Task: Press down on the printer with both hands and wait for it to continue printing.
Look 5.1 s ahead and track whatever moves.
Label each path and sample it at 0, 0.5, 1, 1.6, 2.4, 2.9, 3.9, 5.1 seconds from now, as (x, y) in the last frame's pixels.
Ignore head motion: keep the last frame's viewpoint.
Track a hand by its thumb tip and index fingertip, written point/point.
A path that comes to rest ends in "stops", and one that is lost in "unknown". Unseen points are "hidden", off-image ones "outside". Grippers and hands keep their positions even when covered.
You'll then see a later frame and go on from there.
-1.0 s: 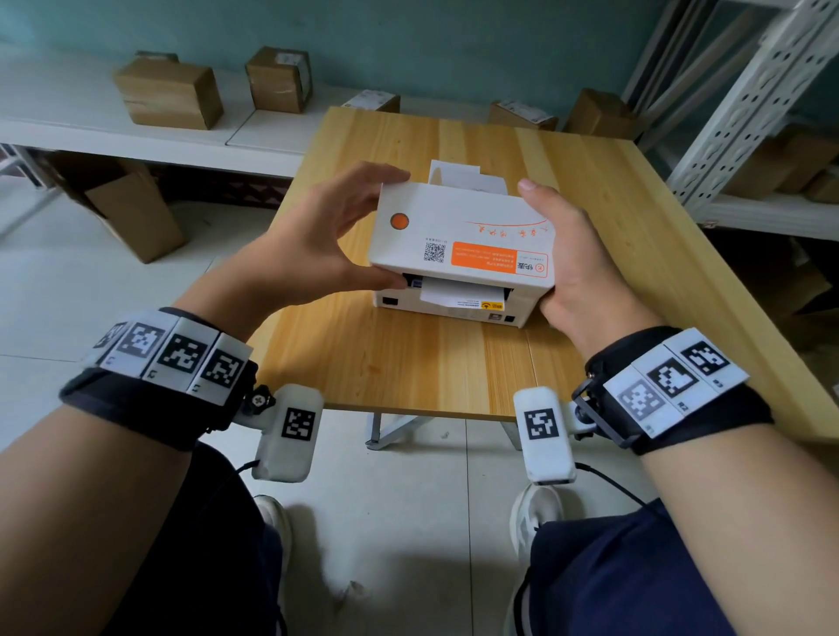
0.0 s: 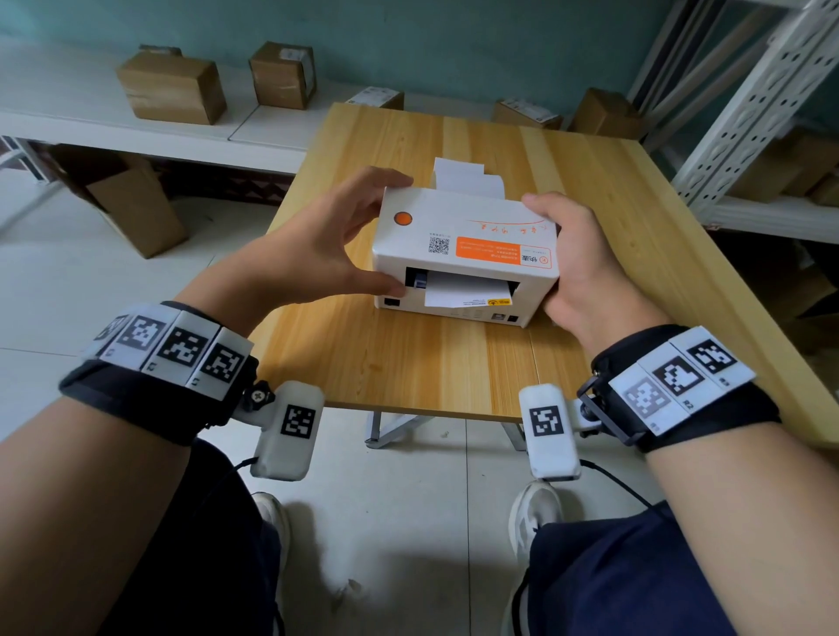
left hand: (397, 294)/(406, 191) (397, 295)/(405, 191) (423, 295)/(411, 217) (437, 307)/(436, 300) (432, 255)/(420, 198) (428, 272)/(424, 196) (412, 277)/(425, 192) (415, 272)/(419, 193)

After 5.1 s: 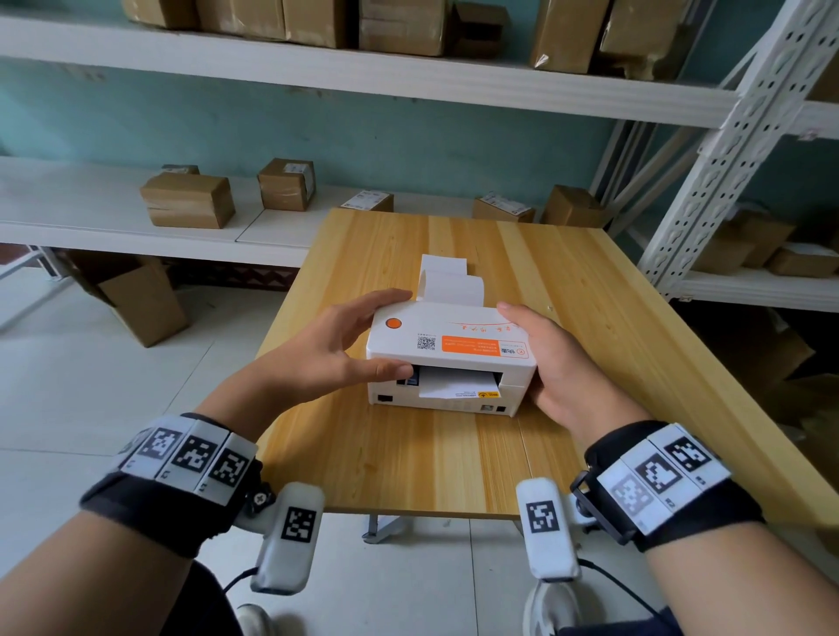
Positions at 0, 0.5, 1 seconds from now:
left hand: (405, 372)/(407, 298) (400, 316)/(409, 293) (396, 317)/(400, 293)
right hand: (496, 307)/(478, 321) (494, 306)/(477, 333) (499, 298)/(514, 313)

